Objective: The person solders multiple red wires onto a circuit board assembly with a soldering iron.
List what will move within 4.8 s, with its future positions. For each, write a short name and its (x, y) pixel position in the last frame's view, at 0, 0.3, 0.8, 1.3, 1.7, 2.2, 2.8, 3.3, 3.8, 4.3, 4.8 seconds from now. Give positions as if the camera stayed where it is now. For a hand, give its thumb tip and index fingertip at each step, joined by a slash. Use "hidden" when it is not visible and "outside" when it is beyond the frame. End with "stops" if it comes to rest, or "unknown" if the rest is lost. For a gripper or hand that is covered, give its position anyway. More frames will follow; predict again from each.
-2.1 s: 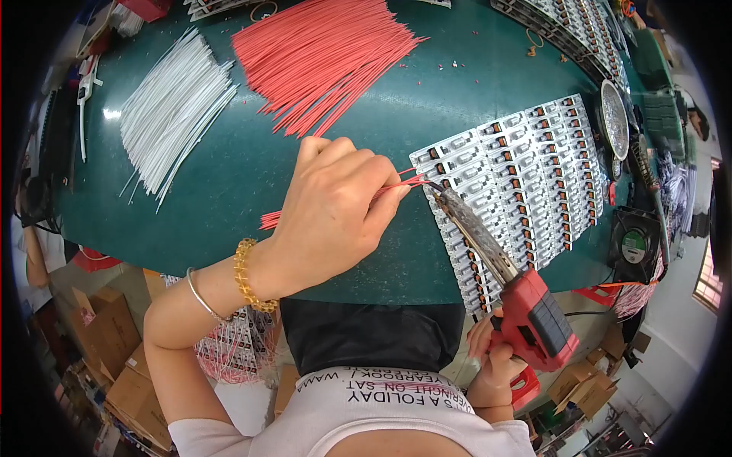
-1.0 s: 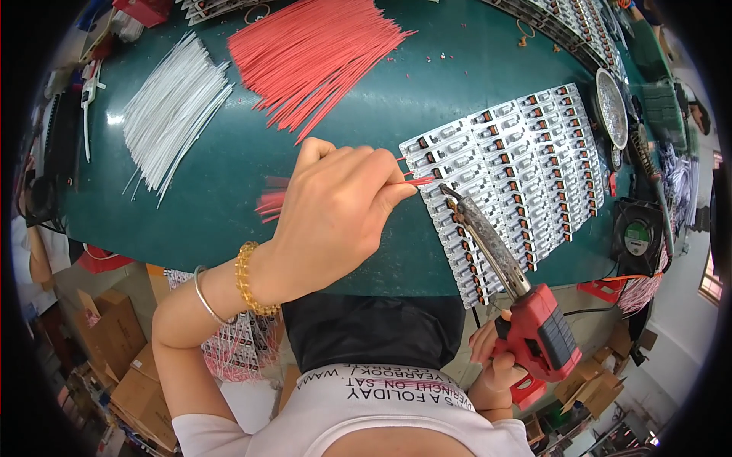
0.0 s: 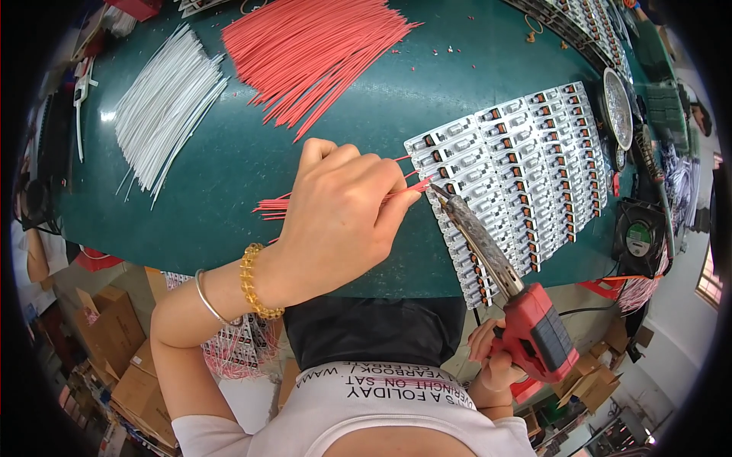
red soldering gun: (525, 313) (534, 317) (533, 315) (520, 309) (521, 313) (520, 311) (533, 320) (522, 316) (519, 319) (532, 326) (521, 327)
bunch of red wires: (341, 198) (346, 200) (342, 205) (340, 206) (340, 202) (342, 203) (348, 212) (346, 217) (348, 216) (352, 221) (355, 225)
left hand: (409, 196)/(385, 204) (406, 197)/(398, 194) (405, 200)/(396, 205) (401, 199)/(390, 210) (401, 198)/(389, 208) (401, 197)/(389, 207) (399, 210)/(399, 208) (401, 210)/(395, 213) (402, 209)/(397, 209) (405, 215)/(402, 213) (406, 221)/(405, 222)
right hand: (491, 351)/(477, 335) (500, 369)/(503, 311) (500, 368)/(503, 308) (482, 352)/(475, 334) (472, 337)/(476, 322) (471, 337)/(479, 318) (500, 378)/(509, 308) (495, 370)/(500, 315) (474, 346)/(479, 328) (491, 378)/(506, 316) (490, 374)/(489, 329)

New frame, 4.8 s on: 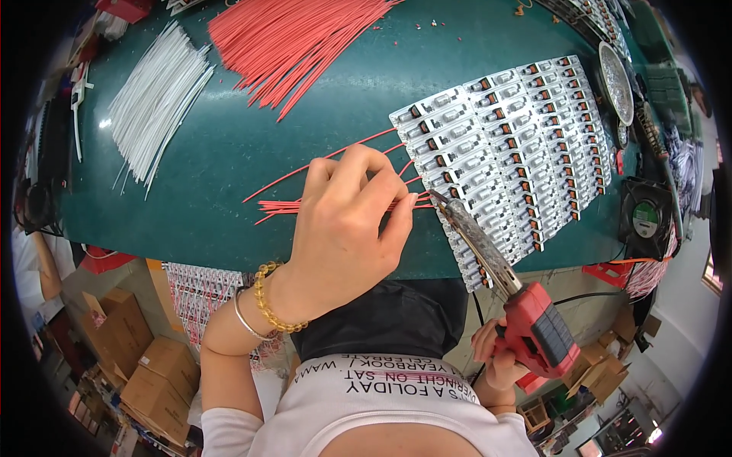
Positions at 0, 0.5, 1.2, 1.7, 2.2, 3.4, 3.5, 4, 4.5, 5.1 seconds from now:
red soldering gun: (526, 312) (527, 315) (601, 300) (658, 224) (535, 332) (537, 329) (539, 335) (523, 332) (524, 336) (541, 333)
bunch of red wires: (343, 205) (343, 202) (343, 199) (348, 200) (343, 212) (349, 216) (356, 226) (359, 233) stops
right hand: (494, 362)/(493, 315) (487, 367)/(505, 309) (568, 353)/(577, 275) (641, 251)/(630, 217) (507, 384)/(510, 319) (481, 375)/(506, 315) (506, 385)/(513, 318) (476, 358)/(476, 357) (472, 357)/(476, 352) (511, 383)/(513, 312)

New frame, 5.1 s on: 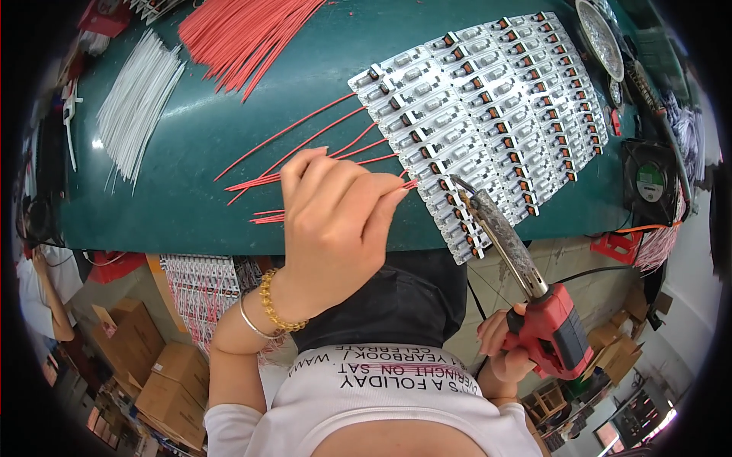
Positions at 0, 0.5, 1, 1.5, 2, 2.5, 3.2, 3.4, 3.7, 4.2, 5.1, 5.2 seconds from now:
red soldering gun: (546, 311) (553, 308) (558, 310) (530, 327) (520, 322) (528, 329) (528, 332) (529, 330) (568, 313) (568, 293) (528, 331) (526, 326)
bunch of red wires: (334, 203) (324, 199) (333, 204) (342, 219) (341, 221) (345, 227) (358, 237) (356, 233) (328, 167) stops
left hand: (393, 191)/(391, 189) (378, 214)/(379, 201) (371, 221)/(365, 212) (388, 219)/(385, 220) (380, 217)/(388, 216) (392, 223)/(391, 220) (407, 226)/(405, 220) (406, 223)/(406, 221) (366, 111)/(348, 93) (291, 16)/(285, 13) (398, 252)/(391, 260) (396, 252)/(391, 263)
right hand: (514, 368)/(514, 289) (529, 362)/(525, 286) (529, 357)/(509, 322) (503, 367)/(495, 341) (473, 352)/(476, 346) (500, 354)/(487, 358) (479, 360)/(482, 360) (490, 355)/(484, 358) (543, 363)/(540, 290) (545, 343)/(541, 275) (507, 379)/(496, 345) (506, 370)/(486, 356)

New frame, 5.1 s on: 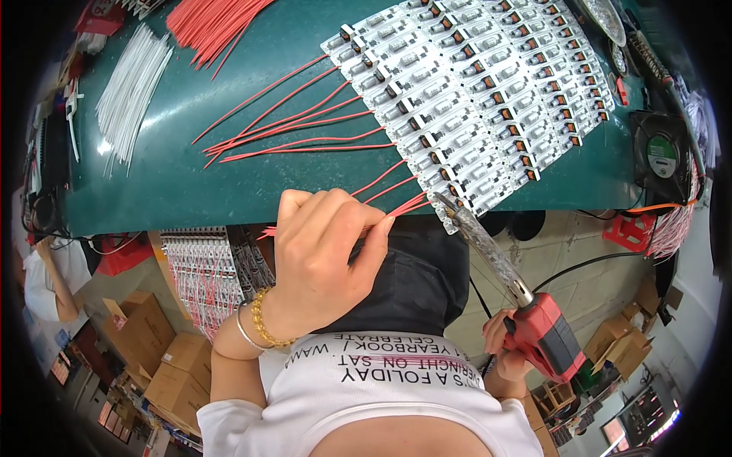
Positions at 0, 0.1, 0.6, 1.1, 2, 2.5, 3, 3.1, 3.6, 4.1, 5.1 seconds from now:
red soldering gun: (534, 315) (532, 310) (530, 312) (541, 316) (534, 325) (531, 324) (532, 322) (537, 324) (535, 330) (525, 325) (529, 330)
bunch of red wires: (349, 219) (348, 219) (347, 219) (348, 219) (356, 223) (356, 223) (355, 223) (355, 222) (362, 235) (361, 235) (370, 244)
right hand: (510, 367)/(499, 330) (508, 358)/(489, 342) (487, 346)/(487, 347) (512, 371)/(510, 296) (509, 362)/(492, 352) (486, 351)/(487, 351) (496, 363)/(489, 349) (504, 369)/(492, 349) (508, 364)/(498, 352) (495, 356)/(490, 352) (495, 361)/(490, 352)

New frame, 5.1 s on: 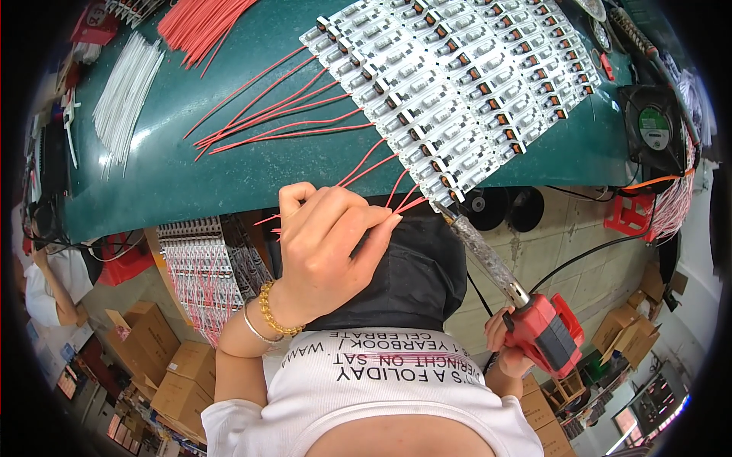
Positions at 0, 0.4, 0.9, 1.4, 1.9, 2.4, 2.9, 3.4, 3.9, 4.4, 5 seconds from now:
red soldering gun: (531, 316) (546, 319) (530, 313) (537, 318) (572, 278) (573, 211) (563, 204) (563, 210) (514, 137) (504, 137) (510, 149)
bunch of white wires: hidden hidden hidden hidden hidden hidden (129, 70) (127, 63) (234, 96) (248, 91) (249, 92)
right hand: (498, 350)/(492, 342) (525, 379)/(514, 298) (517, 355)/(497, 342) (519, 357)/(511, 331) (548, 332)/(546, 256) (557, 274)/(549, 195) (543, 275)/(532, 186) (543, 280)/(528, 193) (478, 236)/(465, 231) (503, 227)/(477, 163) (490, 246)/(481, 164)

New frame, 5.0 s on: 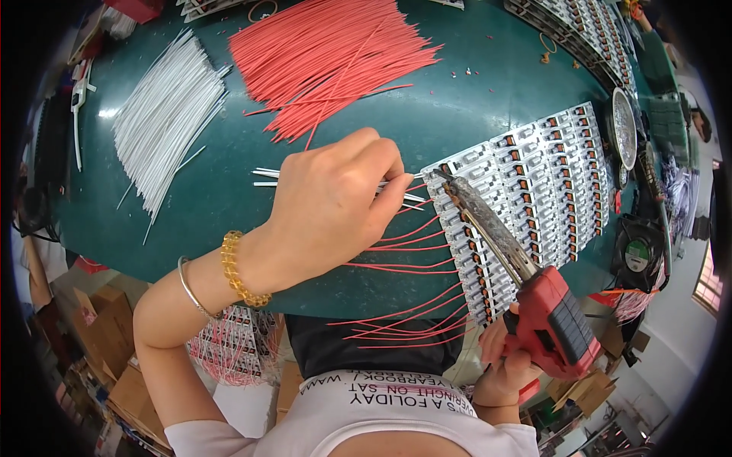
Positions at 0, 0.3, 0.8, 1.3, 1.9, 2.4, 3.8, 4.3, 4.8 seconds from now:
red soldering gun: (540, 300) (543, 306) (533, 301) (534, 308) (536, 310) (536, 321) (539, 329) (538, 333) (534, 328)
bunch of white wires: (340, 186) (346, 189) (346, 197) (346, 197) (347, 199) (350, 209) (354, 216) (353, 226) (352, 228)
left hand: (390, 177)/(382, 178) (399, 193)/(393, 187) (402, 193)/(393, 193) (403, 192)/(391, 192) (405, 190)/(397, 188) (403, 206)/(394, 205) (403, 218)/(393, 218) (406, 224)/(403, 222) (410, 221)/(408, 224)
right hand: (517, 367)/(513, 295) (520, 370)/(516, 293) (512, 366)/(507, 301) (504, 364)/(506, 308) (509, 373)/(512, 296) (514, 381)/(515, 308) (515, 386)/(513, 311) (518, 390)/(513, 316) (496, 382)/(509, 324)

